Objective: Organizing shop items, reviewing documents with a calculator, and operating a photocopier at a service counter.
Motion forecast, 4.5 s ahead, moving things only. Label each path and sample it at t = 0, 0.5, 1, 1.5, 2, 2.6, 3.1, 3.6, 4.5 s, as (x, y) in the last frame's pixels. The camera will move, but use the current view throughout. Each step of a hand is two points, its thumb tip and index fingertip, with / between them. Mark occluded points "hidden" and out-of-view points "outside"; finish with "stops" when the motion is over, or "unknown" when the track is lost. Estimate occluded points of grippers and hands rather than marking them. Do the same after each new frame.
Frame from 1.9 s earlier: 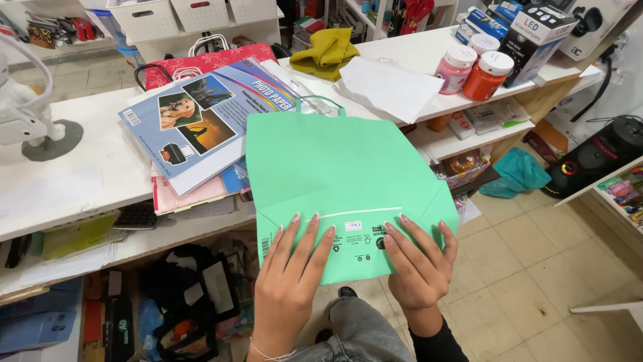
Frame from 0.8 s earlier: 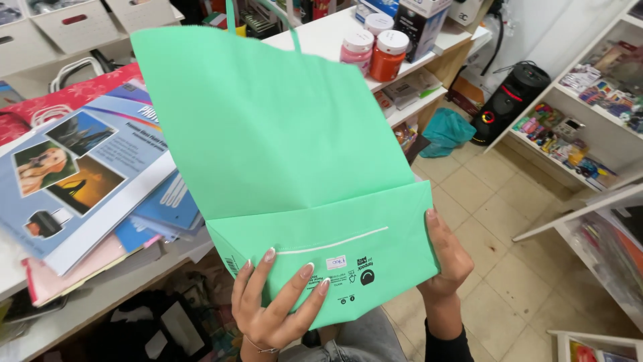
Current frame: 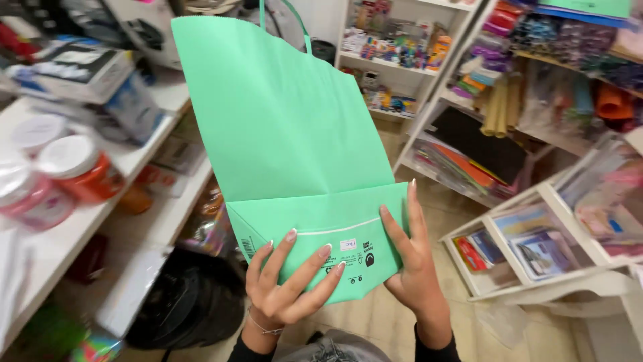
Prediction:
mint green paper bag: (299, 166) (475, 102) (569, 18) outside outside outside outside outside hidden
left hand: (331, 275)/(341, 268) (458, 173)/(462, 172) (526, 61)/(538, 59) (574, 37)/(585, 30) outside (605, 1)/outside (590, 14)/outside (588, 6)/outside (497, 54)/(487, 38)
right hand: (370, 247)/(382, 208) (500, 190)/(492, 172) (579, 83)/(567, 72) (623, 43)/(616, 39) outside (615, 8)/outside (601, 14)/outside (591, 5)/outside (492, 58)/(476, 33)

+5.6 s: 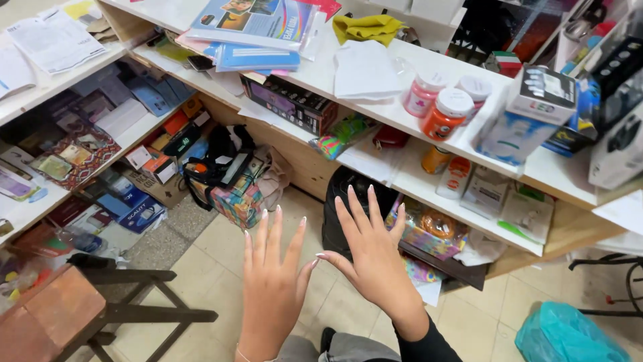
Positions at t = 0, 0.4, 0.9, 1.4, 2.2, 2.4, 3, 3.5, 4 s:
white printed paper sheet: (366, 70) (366, 70) (366, 70) (367, 59) (364, 89) (361, 85) (346, 65) (358, 77) (345, 97)
left hand: (315, 260)/(304, 222) (309, 153)/(310, 118) (341, 97)/(351, 71) (323, 42)/(337, 44) (298, 50)/(313, 70) (315, 54)/(328, 49) (313, 54)/(316, 29) (312, 35)/(296, 53) (315, 68)/(327, 56)
right hand: (319, 253)/(336, 200) (315, 151)/(340, 115) (357, 95)/(366, 72) (379, 73)/(370, 60) (386, 80)/(424, 60) (394, 74)/(431, 60) (354, 81)/(370, 56) (372, 74)/(390, 56) (354, 94)/(357, 77)

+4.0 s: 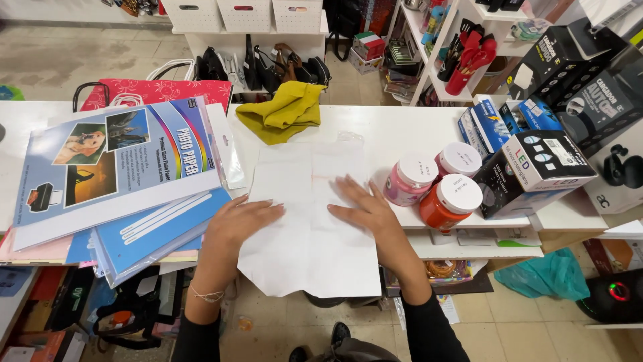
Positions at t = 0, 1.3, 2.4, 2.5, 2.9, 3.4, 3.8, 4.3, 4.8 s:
white printed paper sheet: (309, 219) (308, 189) (312, 176) (322, 174) (294, 180) (308, 181) (297, 180) (312, 185) (313, 182)
left hand: (268, 226)/(279, 205) (261, 196)/(265, 172) (301, 201)/(294, 174) (298, 200)/(293, 176) (290, 198)/(278, 174) (295, 189)/(298, 164) (293, 188)/(279, 163) (297, 185)/(278, 164) (314, 187)/(310, 165)
right hand: (334, 231)/(327, 210) (350, 194)/(348, 186) (306, 200)/(293, 179) (299, 195)/(293, 174) (289, 189)/(293, 166) (299, 186)/(299, 163) (298, 185)/(303, 161) (311, 190)/(336, 161) (321, 190)/(323, 165)

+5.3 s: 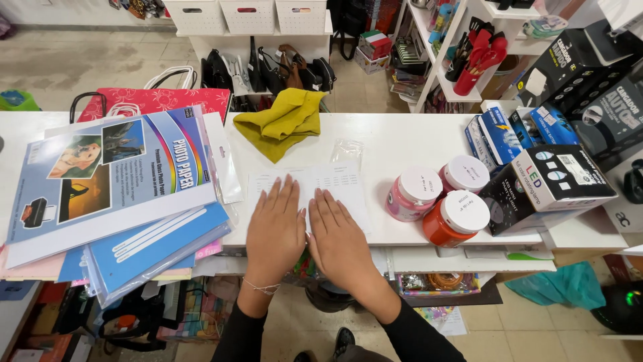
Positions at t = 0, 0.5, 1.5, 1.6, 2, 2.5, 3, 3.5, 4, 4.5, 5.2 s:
white printed paper sheet: (307, 196) (304, 201) (303, 205) (303, 204) (303, 203) (304, 204) (304, 206) (304, 205) (304, 207) (303, 205) (327, 218)
left hand: (304, 207)/(298, 185) (302, 250)/(308, 220) (294, 258)/(303, 239) (288, 260)/(294, 240) (302, 254)/(317, 239) (286, 246)/(291, 241) (301, 252)/(301, 224) (292, 245)/(296, 223) (289, 247)/(285, 218) (280, 241)/(284, 224) (309, 262)/(315, 242)
right hand: (307, 234)/(311, 203) (318, 245)/(312, 213) (342, 265)/(339, 235) (352, 262)/(346, 238) (332, 263)/(323, 238) (327, 255)/(321, 240) (328, 246)/(325, 237) (334, 244)/(329, 231) (343, 244)/(334, 239) (345, 246)/(337, 241) (329, 258)/(320, 251)

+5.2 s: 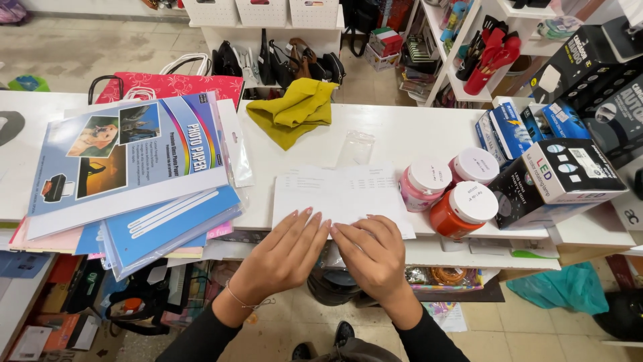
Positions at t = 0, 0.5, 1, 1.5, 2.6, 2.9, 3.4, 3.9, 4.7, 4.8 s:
white printed paper sheet: (340, 199) (337, 197) (336, 195) (335, 193) (328, 189) (309, 186) (316, 191) (319, 194) (325, 195) (325, 195)
left hand: (321, 240)/(327, 222) (298, 234)/(301, 230) (292, 235)/(299, 222) (316, 237)/(322, 226) (310, 227)/(312, 224) (286, 222)/(290, 219) (299, 229)/(301, 225) (289, 232)/(303, 228) (270, 230)/(280, 224) (268, 229)/(278, 223)
right hand: (341, 238)/(332, 230) (341, 236)/(328, 230) (339, 232)/(325, 227) (336, 234)/(325, 225) (351, 229)/(341, 222) (363, 224)/(355, 221) (337, 230)/(330, 225) (352, 228)/(345, 223) (356, 236)/(344, 229) (356, 236)/(344, 229)

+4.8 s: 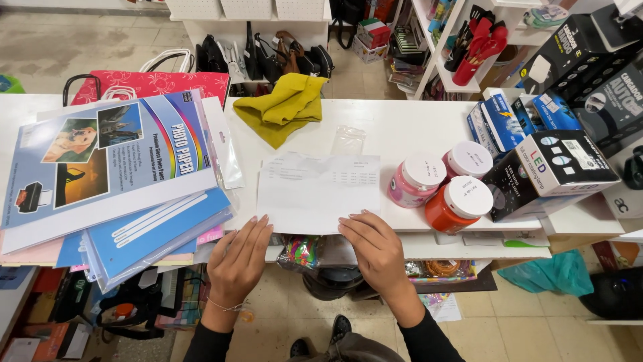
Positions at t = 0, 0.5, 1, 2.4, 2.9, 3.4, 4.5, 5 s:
left hand: (261, 231)/(271, 225) (273, 232)/(280, 224) (312, 233)/(321, 223) stops

